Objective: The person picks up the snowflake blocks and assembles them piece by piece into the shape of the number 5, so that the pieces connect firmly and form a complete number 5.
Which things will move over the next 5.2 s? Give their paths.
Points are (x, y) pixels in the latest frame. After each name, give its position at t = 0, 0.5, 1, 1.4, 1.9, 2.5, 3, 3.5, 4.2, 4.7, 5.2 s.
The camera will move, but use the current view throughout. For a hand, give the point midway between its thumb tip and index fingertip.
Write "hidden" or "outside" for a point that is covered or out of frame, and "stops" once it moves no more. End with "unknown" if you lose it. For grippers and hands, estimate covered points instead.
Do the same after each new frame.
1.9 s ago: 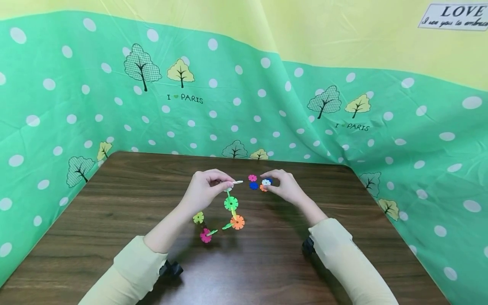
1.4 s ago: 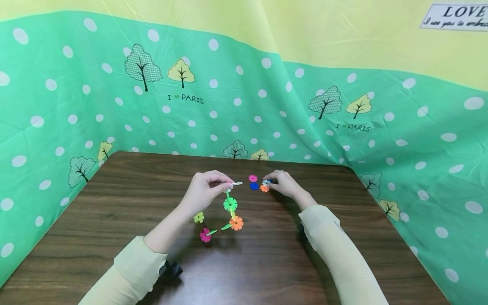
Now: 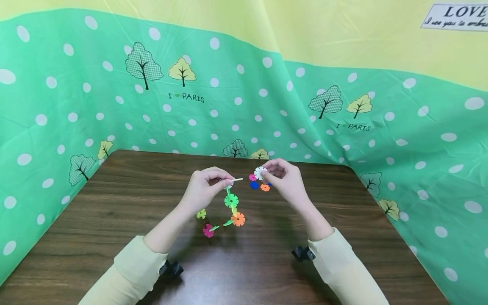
multicolored snowflake block chain: (231, 201) (234, 201) (236, 204) (236, 204) (247, 203) (244, 204) (242, 201) (242, 202) (241, 201) stops
white snowflake block: (260, 173) (252, 178) (250, 181) (249, 181) (248, 178) (241, 181) (237, 178) (235, 178) (235, 178) (232, 176) (232, 173)
orange snowflake block: (265, 187) (265, 187) (265, 187) (265, 187) (265, 187) (265, 187) (265, 187) (265, 187) (266, 187) (267, 181) (268, 167)
right hand: (270, 171) (261, 177) (259, 179) (258, 180) (256, 174) (250, 177) (269, 170) (274, 180) (273, 188) (275, 180) (276, 167)

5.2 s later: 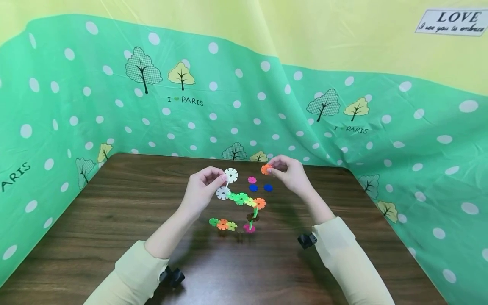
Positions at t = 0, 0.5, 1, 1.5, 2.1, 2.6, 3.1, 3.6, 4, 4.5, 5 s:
white snowflake block: (231, 175) (233, 175) (235, 178) (236, 180) (236, 182) (234, 182) (229, 184) (223, 184) stops
orange snowflake block: (266, 169) (255, 168) (246, 174) (247, 178) (246, 179) (243, 179) (238, 178) (233, 177) stops
left hand: (234, 177) (235, 177) (238, 179) (239, 181) (239, 183) (244, 180) (240, 181) (234, 180) stops
right hand: (275, 169) (266, 170) (259, 176) (257, 179) (255, 180) (253, 178) (258, 174) (271, 179) (275, 184) (276, 187) (277, 180)

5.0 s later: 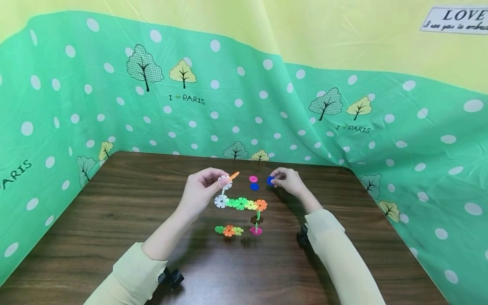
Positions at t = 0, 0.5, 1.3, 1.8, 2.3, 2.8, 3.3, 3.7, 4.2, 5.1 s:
multicolored snowflake block chain: (241, 203) (244, 202) (246, 197) (244, 198) (245, 200) (240, 204) (236, 204) (232, 204) stops
white snowflake block: (226, 182) (227, 182) (230, 181) (230, 183) (230, 186) (227, 191) (221, 191) (215, 192) stops
orange snowflake block: (234, 175) (235, 176) (239, 177) (241, 179) (239, 181) (235, 185) (228, 182) (222, 183) stops
blue snowflake block: (271, 180) (270, 166) (258, 171) (252, 175) (249, 176) (243, 175) (235, 175) (229, 176) (223, 178) (227, 177)
left hand: (236, 179) (237, 179) (240, 180) (243, 181) (243, 183) (244, 179) (235, 177) (230, 178) stops
right hand: (279, 179) (278, 164) (267, 169) (261, 174) (257, 175) (253, 175) (258, 169) (261, 174) (262, 182) (263, 187)

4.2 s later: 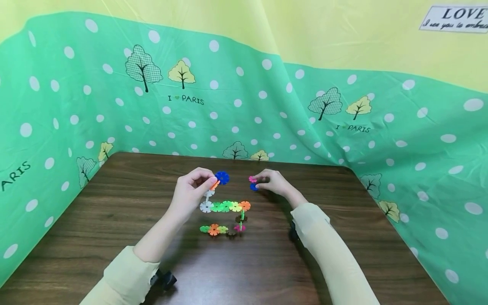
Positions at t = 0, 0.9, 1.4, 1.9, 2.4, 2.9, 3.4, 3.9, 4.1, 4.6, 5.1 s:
multicolored snowflake block chain: (227, 206) (229, 206) (230, 205) (232, 202) (232, 200) (233, 200) (235, 201) (235, 202) (236, 202) (234, 202) (239, 204)
white snowflake block: (210, 193) (213, 193) (214, 192) (216, 189) (215, 186) (216, 185) (219, 186) (220, 186) (221, 187) (220, 188) (222, 192)
orange snowflake block: (215, 185) (218, 184) (220, 183) (220, 181) (220, 179) (222, 177) (225, 177) (226, 179) (227, 179) (227, 181) (229, 184)
blue snowflake block: (222, 178) (226, 177) (227, 177) (227, 174) (227, 172) (229, 170) (233, 171) (233, 172) stops
blue snowflake block: (254, 186) (257, 187) (261, 190) (266, 190) (266, 175) (255, 172) (244, 174) (245, 174) (244, 174) stops
left hand: (223, 179) (227, 179) (228, 179) (229, 176) (229, 173) (231, 171) (234, 172) (235, 173) (236, 174) (235, 176) (238, 177)
right hand: (262, 183) (263, 187) (268, 191) (273, 190) (274, 174) (266, 171) (260, 176) (258, 176) stops

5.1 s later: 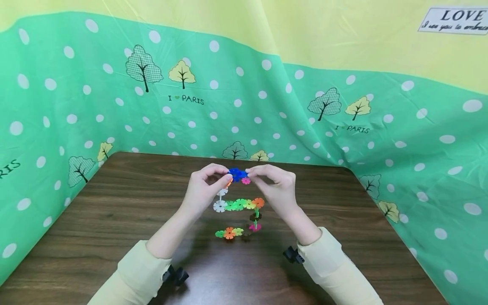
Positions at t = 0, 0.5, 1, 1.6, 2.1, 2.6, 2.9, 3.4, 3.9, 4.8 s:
multicolored snowflake block chain: (239, 204) (231, 206) (227, 205) (228, 205) (226, 204) (225, 203) (226, 204) (228, 203) stops
white snowflake block: (223, 191) (215, 193) (211, 193) (212, 193) (209, 192) (209, 192) (209, 191) (211, 190) (212, 192) (215, 194)
orange snowflake block: (229, 184) (221, 187) (216, 186) hidden hidden hidden hidden hidden (216, 187) hidden
blue snowflake block: (234, 175) (228, 177) (224, 177) (225, 177) (222, 177) (222, 176) (222, 176) (223, 176) (226, 176) (229, 179)
blue snowflake block: (242, 175) (238, 177) (234, 177) (235, 177) (232, 177) (232, 176) (232, 176) (233, 175) (236, 176) (237, 180)
pink snowflake block: (246, 180) (246, 180) (246, 180) (245, 181) (249, 182) (254, 180) (257, 171) (255, 167) (249, 175) (248, 180)
right hand: (255, 176) (253, 173) (255, 177) (253, 179) (256, 184) (262, 179) (265, 170) (263, 166) (258, 174) (256, 179)

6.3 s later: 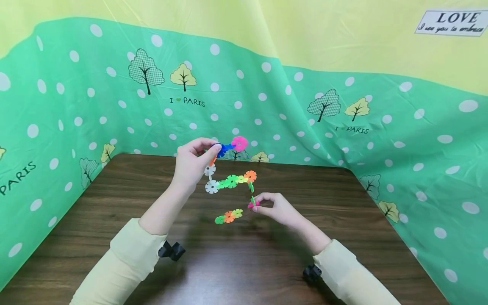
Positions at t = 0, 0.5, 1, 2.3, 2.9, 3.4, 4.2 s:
multicolored snowflake block chain: (232, 181) (237, 180) (246, 193) (244, 227) (244, 227) (243, 223) (239, 213)
white snowflake block: (210, 170) (211, 182) (228, 208) (248, 253) (249, 251) (251, 244) (254, 229)
orange snowflake block: (213, 161) (211, 171) (222, 202) (239, 253) (240, 253) (243, 247) (248, 234)
blue snowflake block: (220, 151) (210, 163) (217, 195) (230, 256) (232, 256) (235, 251) (242, 240)
blue snowflake block: (229, 147) (216, 155) (218, 186) (225, 248) (225, 249) (229, 246) (234, 238)
pink snowflake block: (239, 144) (221, 148) (218, 177) (218, 241) (218, 244) (220, 241) (225, 238)
left hand: (227, 146) (214, 158) (222, 184) (223, 245) (224, 247) (227, 246) (232, 242)
right hand: (260, 209) (281, 188) (286, 172) (257, 192) (267, 199) (262, 195) (252, 186)

